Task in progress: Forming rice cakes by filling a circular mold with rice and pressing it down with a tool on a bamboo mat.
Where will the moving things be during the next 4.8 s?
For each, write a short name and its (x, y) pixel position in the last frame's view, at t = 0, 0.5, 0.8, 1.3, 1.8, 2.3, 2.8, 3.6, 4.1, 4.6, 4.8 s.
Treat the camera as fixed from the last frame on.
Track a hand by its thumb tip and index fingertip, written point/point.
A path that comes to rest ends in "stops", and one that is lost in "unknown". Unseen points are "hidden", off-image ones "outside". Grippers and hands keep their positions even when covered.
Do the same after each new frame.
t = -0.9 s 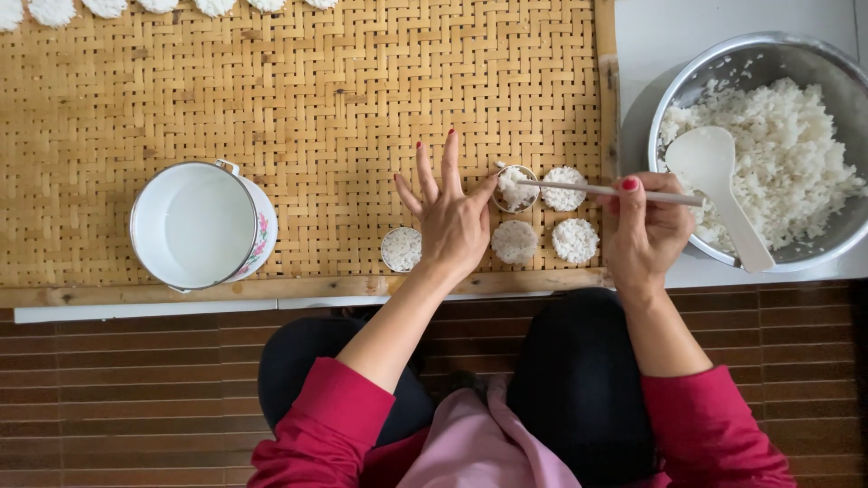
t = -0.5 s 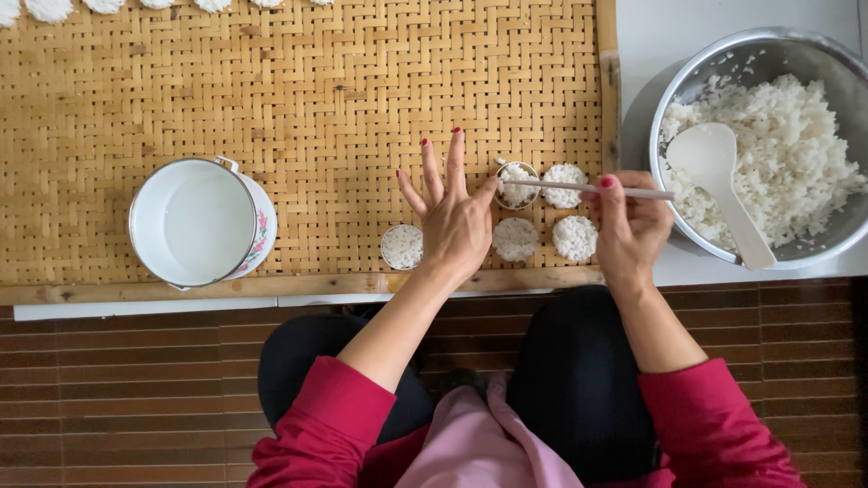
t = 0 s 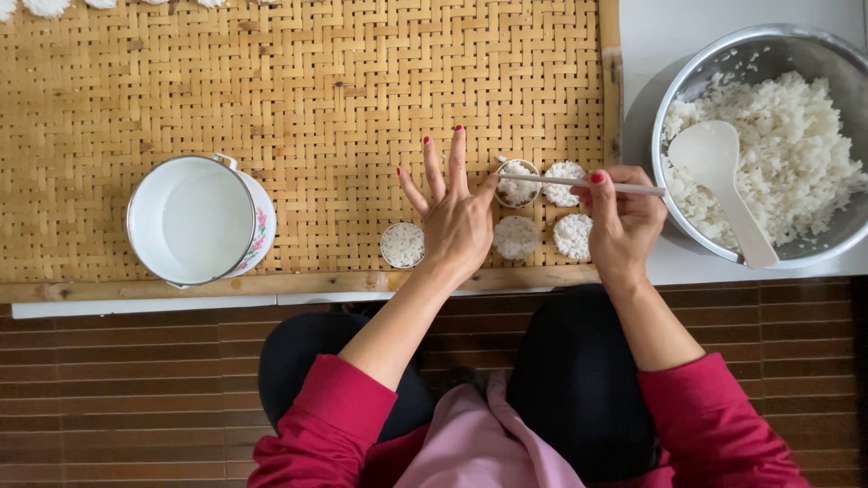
pale chopstick: (582, 183) (590, 168) (579, 154) (591, 174) (607, 206) (606, 196) (606, 205) (600, 202) (590, 200) (601, 196) (605, 196)
left hand: (483, 196)/(496, 182) (479, 182)/(492, 170) (478, 178)/(493, 164) (477, 190)/(495, 182) (389, 167)/(383, 154) (219, 243)/(208, 249) (196, 236)/(202, 242) (343, 162)/(318, 134) (472, 205)/(496, 188) stops
right hand: (597, 170)/(589, 182) (613, 149)/(601, 156) (600, 136)/(591, 147) (611, 154)/(597, 161) (618, 194)/(616, 201) (619, 187)/(620, 196) (614, 195)/(613, 201) (613, 192)/(613, 198) (598, 185)/(595, 199) (613, 187)/(613, 192) (620, 189)/(620, 196)

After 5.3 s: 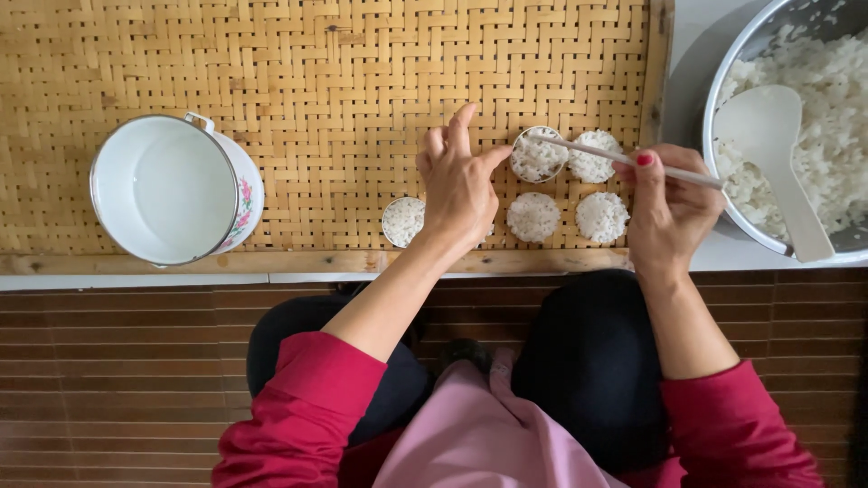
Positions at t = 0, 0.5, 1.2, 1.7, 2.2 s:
pale chopstick: (629, 160) (625, 164) (609, 171) (617, 175) (637, 178)
right hand: (642, 154)/(643, 153) (641, 160)/(644, 159) (625, 162)/(620, 165) (636, 167)/(634, 170) (655, 166)/(651, 170)

